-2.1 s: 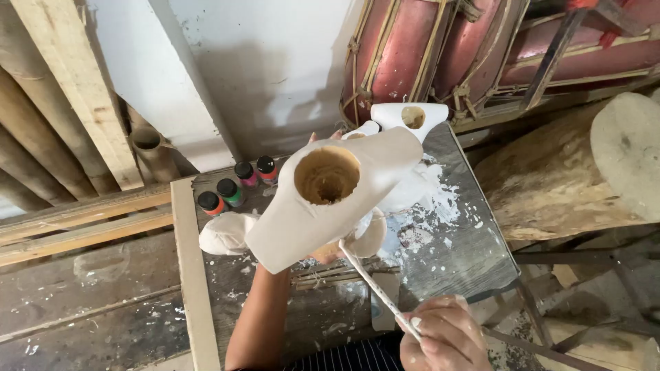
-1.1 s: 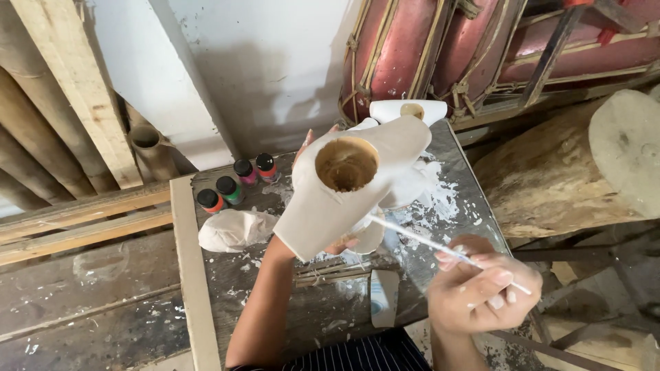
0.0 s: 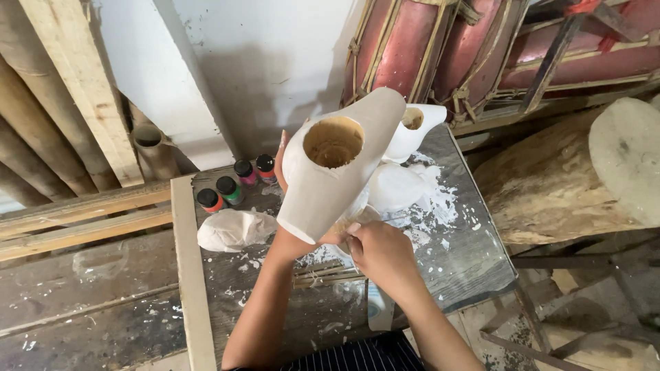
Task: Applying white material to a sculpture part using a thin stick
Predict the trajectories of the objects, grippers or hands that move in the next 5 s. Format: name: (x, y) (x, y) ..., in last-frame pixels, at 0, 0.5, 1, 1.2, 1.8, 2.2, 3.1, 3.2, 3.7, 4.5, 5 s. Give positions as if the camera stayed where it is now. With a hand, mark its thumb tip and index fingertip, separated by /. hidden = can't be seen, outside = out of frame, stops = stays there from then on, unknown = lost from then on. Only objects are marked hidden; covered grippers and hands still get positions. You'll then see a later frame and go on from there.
large white wooden torso sculpture: (333, 173) (325, 171) (331, 173) (329, 172) (327, 176) (326, 175) (344, 172) (344, 173) (340, 187) (346, 188) (349, 188)
thin white-coated brush stick: (349, 239) (477, 250) (431, 233) (441, 233) (436, 253) (412, 288) (408, 290) (426, 285) (457, 271) (457, 257) (451, 256)
left hand: (348, 231)/(302, 167) (349, 231)/(341, 186) (354, 235)/(352, 194) (352, 235)/(346, 192) (346, 237)/(346, 209) (349, 230)/(338, 182) (372, 220)/(323, 149) (367, 227)/(331, 167) (378, 225)/(314, 184) (390, 236)/(317, 204) (384, 224)/(319, 214)
right hand: (351, 237)/(352, 242) (530, 264)/(515, 258) (488, 237)/(473, 240) (499, 246)/(484, 241) (499, 266)/(480, 265) (437, 297)/(434, 307) (426, 301)/(423, 303) (468, 294)/(453, 290) (502, 276)/(484, 267) (520, 259)/(501, 255) (507, 255)/(491, 252)

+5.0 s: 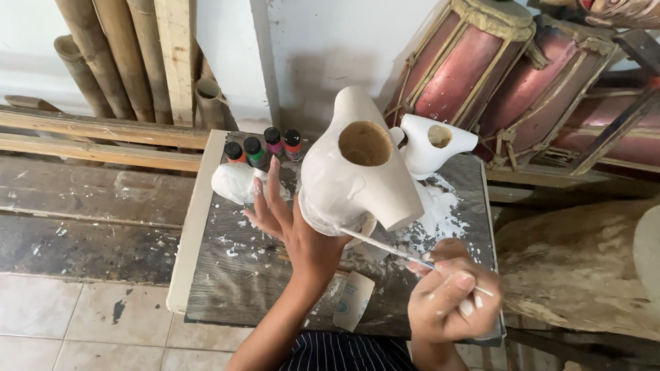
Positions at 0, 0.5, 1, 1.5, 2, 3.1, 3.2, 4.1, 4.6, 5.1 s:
large white wooden torso sculpture: (350, 172) (345, 175) (337, 178) (321, 166) (284, 150) (320, 132) (320, 130) (317, 130) (322, 137) (319, 137)
thin white-coated brush stick: (416, 260) (463, 246) (446, 268) (437, 220) (366, 214) hidden hidden (401, 229) (377, 237) (387, 237)
left hand: (370, 216)/(316, 187) (375, 230)/(324, 182) (374, 230)/(311, 177) (342, 218)/(280, 192) (323, 207)/(276, 175) (343, 196)/(306, 150) (342, 192)/(307, 149) (338, 189)/(298, 153) (337, 196)/(296, 157) (332, 195)/(296, 159)
right hand: (468, 274)/(456, 270) (505, 254)/(484, 250) (498, 280)/(476, 276) (494, 229)/(481, 228) (363, 216)/(366, 210) (362, 225)/(355, 227) (357, 226)/(352, 231) (447, 250)/(445, 241) (395, 269)/(392, 269) (429, 264)/(424, 260)

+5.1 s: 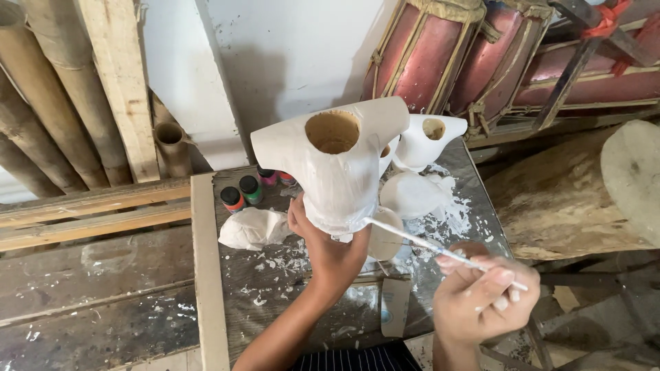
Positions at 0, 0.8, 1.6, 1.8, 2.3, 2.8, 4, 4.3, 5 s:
large white wooden torso sculpture: (335, 167) (340, 172) (346, 170) (346, 171) (344, 167) (356, 171) (328, 181) (327, 187) (328, 201)
thin white-coated brush stick: (445, 253) (390, 293) (420, 282) (393, 273) (422, 271) (433, 270) (387, 215) (378, 221) (421, 224)
left hand: (364, 220)/(319, 197) (368, 224)/(317, 200) (365, 222)/(318, 197) (368, 221)/(318, 197) (362, 222)/(318, 196) (371, 227)/(329, 201) (359, 240)/(327, 210) (357, 244)/(324, 216) (354, 256)/(315, 235)
right hand: (503, 271)/(490, 265) (418, 313)/(411, 306) (455, 300)/(449, 291) (422, 292)/(419, 285) (444, 288)/(440, 278) (466, 289)/(458, 276) (403, 226)/(391, 220) (393, 226)/(386, 226) (454, 225)/(435, 220)

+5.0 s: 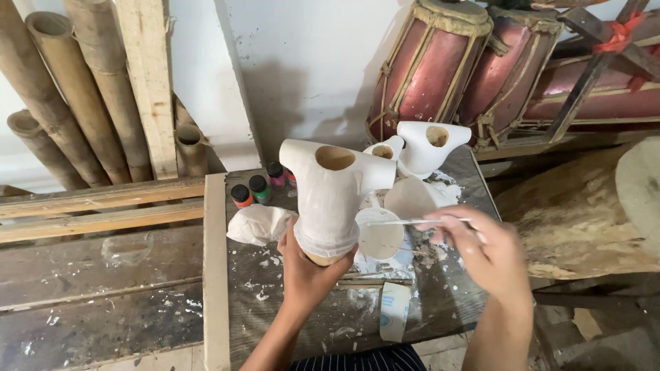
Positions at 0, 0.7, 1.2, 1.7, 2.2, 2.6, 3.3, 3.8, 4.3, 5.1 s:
large white wooden torso sculpture: (330, 199) (332, 215) (331, 221) (335, 223) (335, 224) (335, 225) (335, 222) (340, 222) stops
thin white-coated brush stick: (417, 222) (467, 189) (465, 205) (454, 219) (430, 216) (423, 212) (434, 237) (422, 223) (467, 207) (460, 214)
left hand: (352, 253)/(316, 230) (351, 275)/(317, 245) (356, 281)/(320, 256) (365, 280)/(334, 254) (371, 284)/(361, 273) (371, 285)/(357, 260) (375, 282)/(365, 270) (381, 280)/(369, 268) (373, 281)/(330, 253) (368, 284)/(326, 250)
right hand: (449, 223)/(430, 219) (528, 194)/(508, 193) (524, 206)/(503, 204) (512, 220)/(494, 212) (482, 212)/(468, 208) (477, 204)/(459, 205) (489, 230)/(472, 224) (480, 210)/(456, 211) (533, 227)/(508, 218) (529, 220)/(507, 214)

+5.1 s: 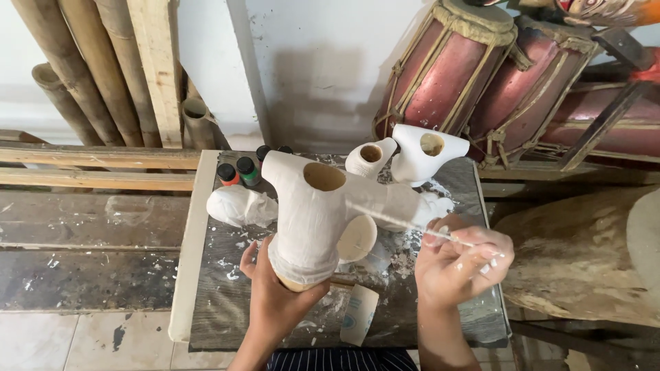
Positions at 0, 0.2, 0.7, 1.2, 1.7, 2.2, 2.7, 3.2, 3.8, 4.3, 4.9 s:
large white wooden torso sculpture: (313, 216) (313, 218) (316, 222) (294, 214) (291, 211) (287, 210) (297, 213) (297, 216) stops
thin white-coated brush stick: (425, 230) (432, 223) (426, 221) (377, 216) (342, 238) (392, 221) (423, 224) (412, 238) (396, 233) (416, 225) (419, 225)
left hand: (328, 284)/(292, 243) (329, 282)/(291, 241) (327, 277)/(290, 243) (319, 271)/(275, 237) (315, 275)/(264, 227) (310, 273)/(269, 232) (315, 279)/(276, 238) (313, 281)/(282, 242) (299, 285)/(308, 255) (302, 287)/(306, 263) (305, 289)/(309, 264)
right hand: (491, 248)/(473, 237) (500, 243)/(475, 233) (499, 240)/(473, 230) (385, 218)/(379, 213) (349, 238)/(341, 239) (421, 224)/(405, 217) (475, 241)/(461, 227) (462, 258)/(446, 240) (449, 256)/(432, 240) (473, 244)/(461, 235) (471, 243)/(466, 233)

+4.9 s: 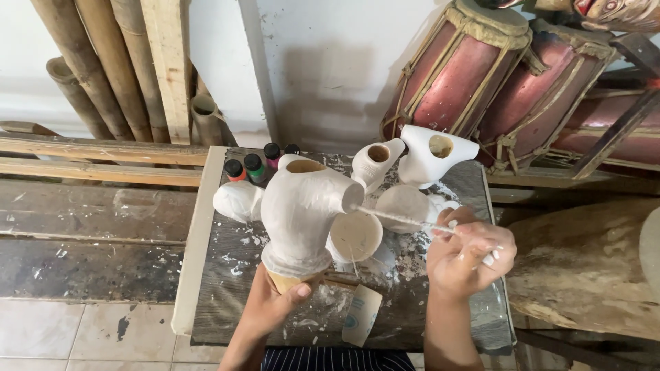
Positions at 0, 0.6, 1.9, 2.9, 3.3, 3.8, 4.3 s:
large white wooden torso sculpture: (303, 216) (311, 218) (313, 221) (314, 221) (318, 223) (313, 221) (307, 213)
thin white-coated brush stick: (427, 226) (423, 216) (461, 237) (446, 251) (445, 245) (410, 266) (374, 234)
left hand: (310, 286)/(314, 262) (320, 290)/(311, 257) (331, 289)/(291, 242) (331, 292)/(295, 244) (332, 295)/(298, 245) (328, 291)/(291, 235) (324, 261)/(285, 222)
right hand: (479, 245)/(474, 235) (490, 223)/(463, 218) (524, 267)/(511, 253) (515, 282)/(495, 259) (512, 273)/(496, 257) (474, 287)/(448, 269) (384, 234)/(372, 230)

